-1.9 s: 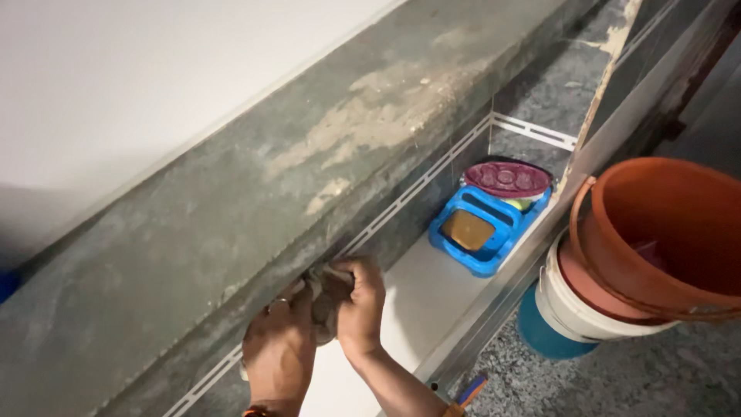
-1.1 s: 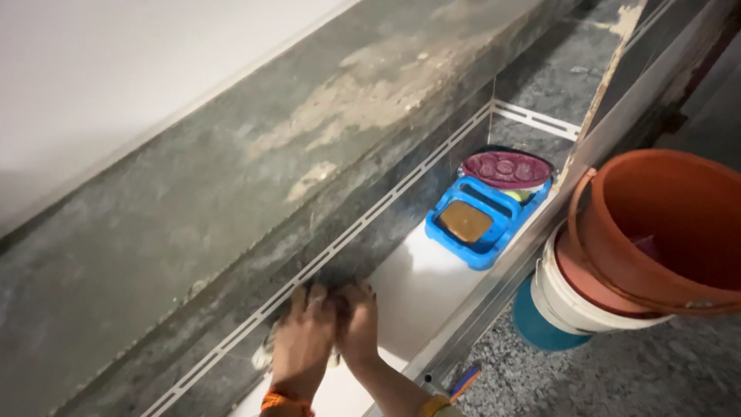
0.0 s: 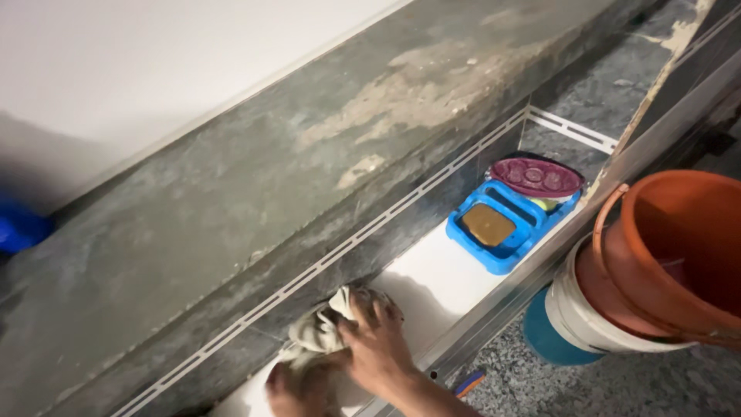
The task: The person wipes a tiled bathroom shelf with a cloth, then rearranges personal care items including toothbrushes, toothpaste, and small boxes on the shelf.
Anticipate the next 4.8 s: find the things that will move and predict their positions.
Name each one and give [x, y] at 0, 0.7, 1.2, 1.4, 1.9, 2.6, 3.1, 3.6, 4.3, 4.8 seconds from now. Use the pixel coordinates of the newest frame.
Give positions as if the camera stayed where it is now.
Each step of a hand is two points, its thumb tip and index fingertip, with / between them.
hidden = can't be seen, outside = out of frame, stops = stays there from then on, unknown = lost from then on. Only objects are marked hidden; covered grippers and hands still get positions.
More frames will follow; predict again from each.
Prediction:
beige cleaning cloth: [324, 326] [325, 296] [324, 278] [323, 316] [323, 315] [332, 317] [348, 300] [351, 308] [310, 332] [330, 324]
left hand: [318, 362]/[292, 361] [304, 328]/[317, 298] [306, 308]/[312, 284] [308, 336]/[320, 312] [309, 326]/[315, 308] [319, 319]/[321, 309] [345, 311]/[347, 285] [343, 314]/[346, 285] [295, 358]/[297, 325] [340, 347]/[322, 337]
right hand: [329, 351]/[341, 317] [329, 304]/[332, 274] [333, 289]/[328, 269] [341, 318]/[330, 304] [334, 314]/[326, 297] [346, 310]/[337, 297] [360, 294]/[355, 279] [356, 307]/[350, 282] [321, 337]/[304, 320] [365, 334]/[343, 326]

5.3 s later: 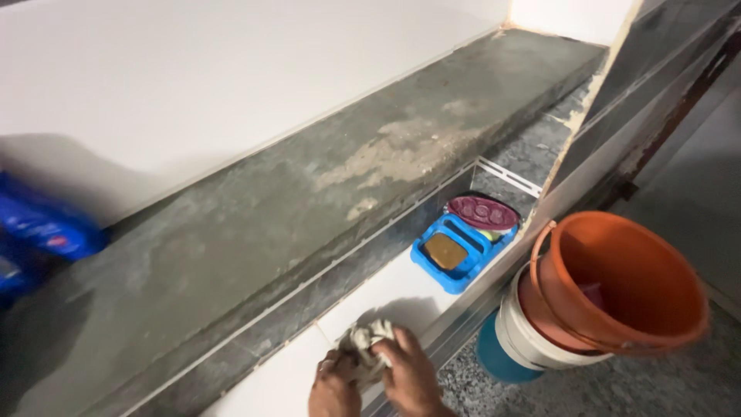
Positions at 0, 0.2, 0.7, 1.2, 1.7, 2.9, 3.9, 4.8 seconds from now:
beige cleaning cloth: [365, 347] [334, 391] [347, 309] [373, 298] [394, 304] [394, 304] [377, 326] [286, 395]
pink oval scrub brush: [483, 213] [483, 213] [483, 213] [483, 213] [491, 205] [491, 208] [337, 379] outside
left hand: [350, 376]/[356, 358] [316, 409]/[318, 386] [332, 340]/[325, 317] [439, 269]/[431, 261] [510, 250]/[505, 238] [486, 247]/[483, 244] [365, 383]/[321, 402] outside
right hand: [390, 366]/[376, 346] [350, 409]/[337, 389] [370, 344]/[366, 313] [504, 232]/[497, 213] [532, 215]/[529, 206] [514, 205]/[508, 196] [386, 349]/[358, 305] [317, 398]/[274, 397]

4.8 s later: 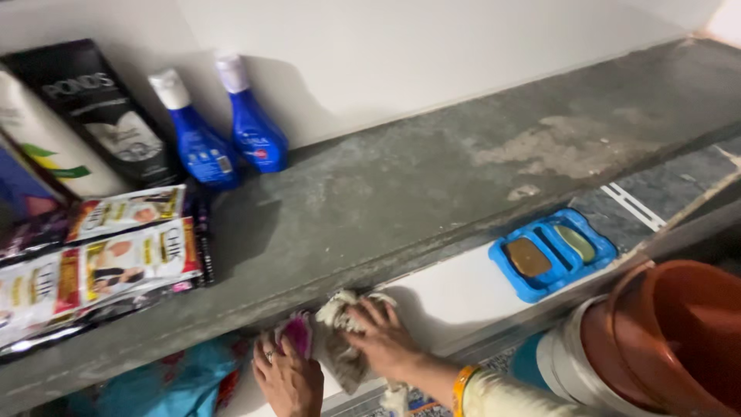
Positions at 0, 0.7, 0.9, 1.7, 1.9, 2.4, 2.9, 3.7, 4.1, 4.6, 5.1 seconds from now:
beige cleaning cloth: [345, 334] [483, 318] [527, 274] [524, 256] [580, 267] outside outside [675, 84] [666, 86] stops
pink oval scrub brush: [295, 337] [389, 325] stops
blue soap dish with soap bars: [552, 253] [552, 253] [552, 253] [552, 253] [552, 253] [552, 253] [552, 253] [552, 253] [552, 253] [552, 253] [550, 268]
left hand: [306, 357]/[283, 331] [522, 350]/[469, 295] [545, 320]/[520, 318] [517, 317]/[499, 311] [537, 285]/[539, 288] outside outside [702, 88]/[683, 83] [665, 81]/[653, 29] [707, 250]/[739, 210] [514, 300]/[499, 290]
right hand: [375, 344]/[339, 330] [495, 307]/[488, 293] [564, 240]/[547, 231] [585, 199]/[561, 202] [618, 248]/[624, 235] outside outside [680, 118]/[664, 55] [656, 106]/[685, 22] [708, 242]/[724, 221] [570, 270]/[571, 254]

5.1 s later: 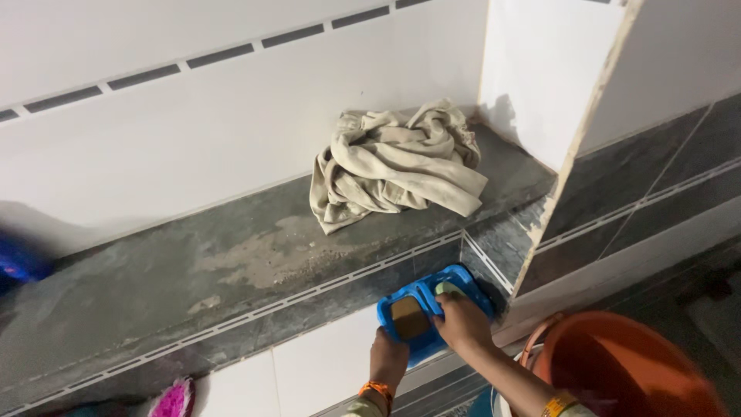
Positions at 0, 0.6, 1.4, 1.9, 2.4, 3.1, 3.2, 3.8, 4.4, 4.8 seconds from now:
beige cleaning cloth: [396, 164] [396, 164] [396, 164] [396, 164] [369, 155] [357, 300] [348, 298] [399, 358] [421, 308] [407, 351]
blue soap dish with soap bars: [431, 310] [315, 343] [224, 381] hidden hidden [244, 362] stops
left hand: [400, 343]/[390, 332] [283, 378]/[256, 369] [229, 393]/[221, 360] [355, 299]/[361, 245] [348, 142]/[330, 110] [337, 283]/[327, 273] [320, 281]/[308, 275] [381, 347]/[378, 321] [414, 386]/[395, 337] outside/[386, 370]
right hand: [433, 316]/[437, 299] [298, 349]/[307, 336] [240, 382]/[247, 364] [397, 238]/[393, 221] [371, 173]/[358, 112] [360, 271]/[350, 267] [341, 268]/[331, 262] [391, 339]/[379, 333] [432, 336]/[432, 310] [401, 350]/[412, 314]

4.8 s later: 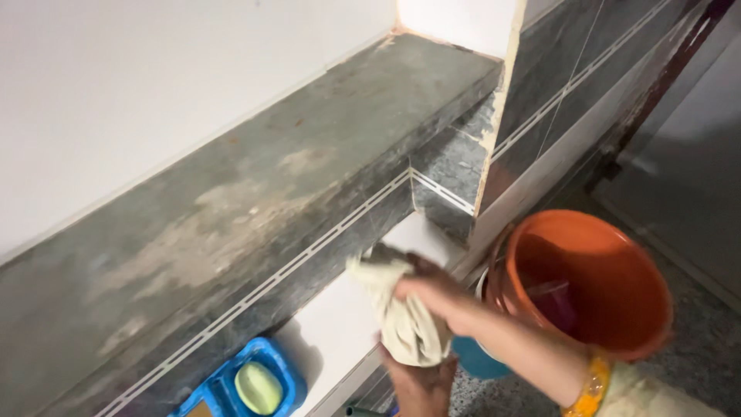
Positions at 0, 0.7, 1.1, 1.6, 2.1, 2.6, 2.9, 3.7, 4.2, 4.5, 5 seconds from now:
beige cleaning cloth: [399, 307] [348, 272] [340, 332] [301, 338] [357, 281] [413, 278] [374, 328] [374, 207] [380, 269] [383, 287] [401, 189]
left hand: [456, 361]/[386, 332] [315, 312]/[310, 281] [335, 375]/[334, 374] [334, 372]/[303, 355] [384, 313]/[364, 277] [416, 320]/[408, 280] [367, 365]/[356, 329] [371, 207]/[360, 197] [403, 284]/[400, 253] [417, 307]/[411, 291] [415, 216]/[409, 204]
right hand: [398, 299]/[394, 266] [368, 281]/[363, 245] [343, 375]/[339, 341] [324, 357]/[302, 329] [391, 290]/[362, 271] [412, 307]/[420, 273] [370, 367]/[376, 330] [381, 175]/[373, 159] [419, 255]/[412, 234] [433, 299]/[418, 277] [434, 205]/[427, 176]

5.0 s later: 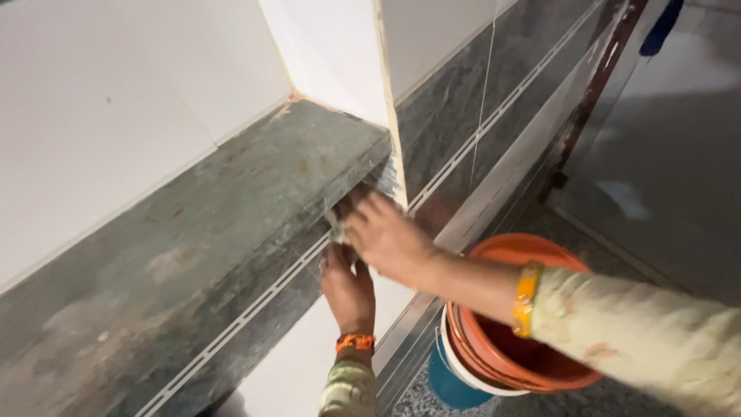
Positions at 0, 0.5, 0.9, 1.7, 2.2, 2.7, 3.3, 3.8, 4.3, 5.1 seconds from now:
beige cleaning cloth: [340, 229] [389, 317] [334, 314] [323, 351] [384, 294] [290, 388] [384, 292] outside [319, 416] [360, 330]
left hand: [358, 255]/[349, 244] [380, 349]/[376, 342] [305, 354]/[307, 342] [332, 402]/[294, 381] [391, 335]/[352, 310] outside/[264, 402] [409, 345]/[388, 301] outside/[344, 403] outside [403, 375]/[386, 349]
right hand: [371, 243]/[361, 215] [440, 330]/[438, 322] [347, 330]/[339, 291] [337, 394]/[323, 382] [400, 317]/[384, 295] outside [400, 321]/[385, 298] outside [311, 411]/[312, 384] [361, 325]/[361, 284]

